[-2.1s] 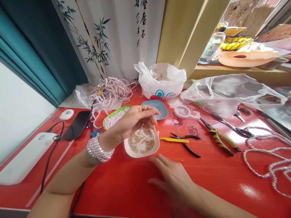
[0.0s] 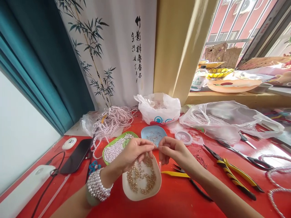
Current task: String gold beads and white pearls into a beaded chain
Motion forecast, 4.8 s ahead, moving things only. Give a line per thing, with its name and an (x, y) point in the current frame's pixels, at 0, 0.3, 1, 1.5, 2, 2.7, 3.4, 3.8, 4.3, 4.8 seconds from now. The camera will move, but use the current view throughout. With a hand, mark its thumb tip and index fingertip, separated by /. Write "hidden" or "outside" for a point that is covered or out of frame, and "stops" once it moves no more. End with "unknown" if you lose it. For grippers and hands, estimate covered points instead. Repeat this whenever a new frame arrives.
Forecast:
left hand: (156, 147)/(157, 150) (155, 146)/(157, 148) (154, 148)/(158, 149) (155, 144)/(158, 143) (154, 145)/(158, 145) (154, 146)/(159, 145) (155, 145)/(159, 143) (156, 145)/(160, 144) stops
right hand: (159, 147)/(162, 150) (162, 151)/(165, 155) (161, 156)/(164, 159) (158, 153)/(159, 159) (160, 153)/(161, 158) (160, 153)/(163, 158) (160, 153)/(160, 158) (162, 155)/(163, 160) (164, 157)/(164, 162) (164, 157)/(164, 162)

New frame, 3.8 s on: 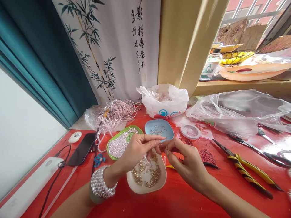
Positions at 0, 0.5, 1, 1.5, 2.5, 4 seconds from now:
pearl and gold beaded chain: (146, 163) (146, 163) (146, 164) (146, 163) (148, 161) (161, 176)
left hand: (161, 141)/(165, 139) (160, 142)/(165, 140) (160, 143)/(165, 141) (160, 143)/(166, 140) (160, 142)/(161, 145) (170, 157)/(167, 159)
right hand: (168, 151)/(169, 157) (169, 153)/(170, 159) (170, 153)/(170, 159) (170, 152)/(169, 157) (170, 151)/(171, 158) (201, 168)/(196, 169)

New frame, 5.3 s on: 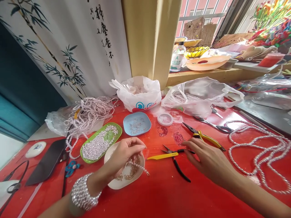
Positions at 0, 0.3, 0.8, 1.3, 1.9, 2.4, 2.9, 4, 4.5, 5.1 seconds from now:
black-handled needle-nose pliers: (177, 159) (174, 156) (188, 142) (163, 148) (159, 150) (160, 151) (161, 151) (163, 152) (162, 151) (163, 155)
left hand: (145, 146)/(143, 149) (146, 146)/(144, 149) (145, 146)/(142, 150) (141, 144)/(139, 148) (140, 145)/(139, 148) (141, 145)/(140, 149) (140, 145)/(140, 149) (142, 144)/(142, 149) (143, 148)/(140, 152) (143, 155)/(142, 157)
right hand: (186, 150)/(183, 146) (177, 167)/(177, 149) (188, 144)/(186, 137) (169, 150)/(159, 144) (163, 151)/(157, 147) (164, 152)/(158, 146) (165, 151)/(160, 147) (166, 154)/(160, 153) (168, 152)/(160, 149) (169, 154)/(160, 153)

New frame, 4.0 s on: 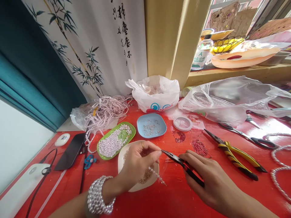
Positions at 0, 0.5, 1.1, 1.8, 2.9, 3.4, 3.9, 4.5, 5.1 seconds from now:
pearl and gold beaded chain: (155, 173) (154, 174) (156, 175) (158, 177) (156, 175) (157, 176) (159, 178) stops
black-handled needle-nose pliers: (183, 163) (182, 162) (184, 168) (184, 174) (187, 167) (184, 168) stops
left hand: (159, 152)/(159, 156) (160, 156)/(157, 160) (161, 164)/(159, 166) (162, 171)/(160, 172) (160, 154)/(157, 158) (158, 156)/(157, 160) (157, 155)/(157, 161) (156, 158)/(159, 161) (155, 160)/(162, 159)
right hand: (187, 166)/(179, 164) (189, 165)/(179, 159) (190, 167)/(179, 164) (191, 169)/(183, 170) (194, 167)/(184, 161) (193, 169)/(182, 162) (193, 171)/(182, 163) (194, 171)/(182, 164) (196, 172)/(182, 165)

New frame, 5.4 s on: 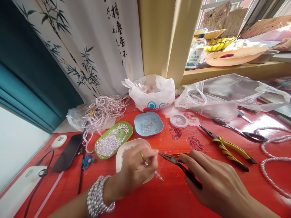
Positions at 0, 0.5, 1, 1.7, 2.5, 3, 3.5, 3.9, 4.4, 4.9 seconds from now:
pearl and gold beaded chain: (157, 174) (156, 172) (153, 171) (153, 172) (154, 173) (150, 167) (140, 166) (137, 162) (138, 163) (139, 164)
black-handled needle-nose pliers: (180, 163) (182, 162) (206, 149) (206, 152) stops
left hand: (153, 156)/(159, 155) (156, 153)/(156, 158) (155, 151)/(153, 156) (159, 153)/(158, 157) (159, 155)/(159, 160) (157, 146)/(155, 149) (147, 135)/(143, 140) (143, 133)/(141, 137) stops
right hand: (190, 165)/(179, 160) (193, 164)/(181, 159) (207, 152)/(209, 144) (166, 184)/(159, 178) (160, 167)/(162, 172) (172, 180)/(171, 187) (153, 172)/(156, 169) (142, 168)/(153, 183) (146, 173)/(157, 190) (146, 171)/(152, 189)

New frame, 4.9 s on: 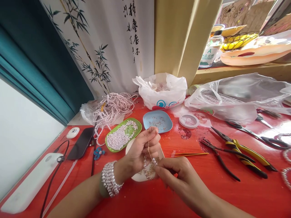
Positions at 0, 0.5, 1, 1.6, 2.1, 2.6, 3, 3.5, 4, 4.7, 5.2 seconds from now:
pearl and gold beaded chain: (151, 159) (151, 159) (157, 157) (159, 154) (160, 156) (160, 157) (159, 157) (160, 158) (160, 160) (160, 159) (163, 160)
left hand: (157, 130)/(154, 135) (158, 131)/(155, 136) (165, 138)/(163, 141) (163, 139)/(162, 140) (164, 141)/(165, 142) (164, 142)/(165, 143) (163, 141)/(164, 142) (163, 141)/(165, 143) (162, 141)/(165, 142) (164, 143)/(166, 145) (159, 137)/(159, 142)
right hand: (158, 167)/(164, 184) (156, 165)/(167, 181) (165, 155)/(165, 168) (170, 148)/(170, 164) (170, 149)/(169, 164) (171, 150)/(168, 164) (171, 149)/(170, 166) (172, 149)/(170, 165) (171, 148)/(169, 163) (168, 148)/(167, 161) (170, 144)/(169, 156)

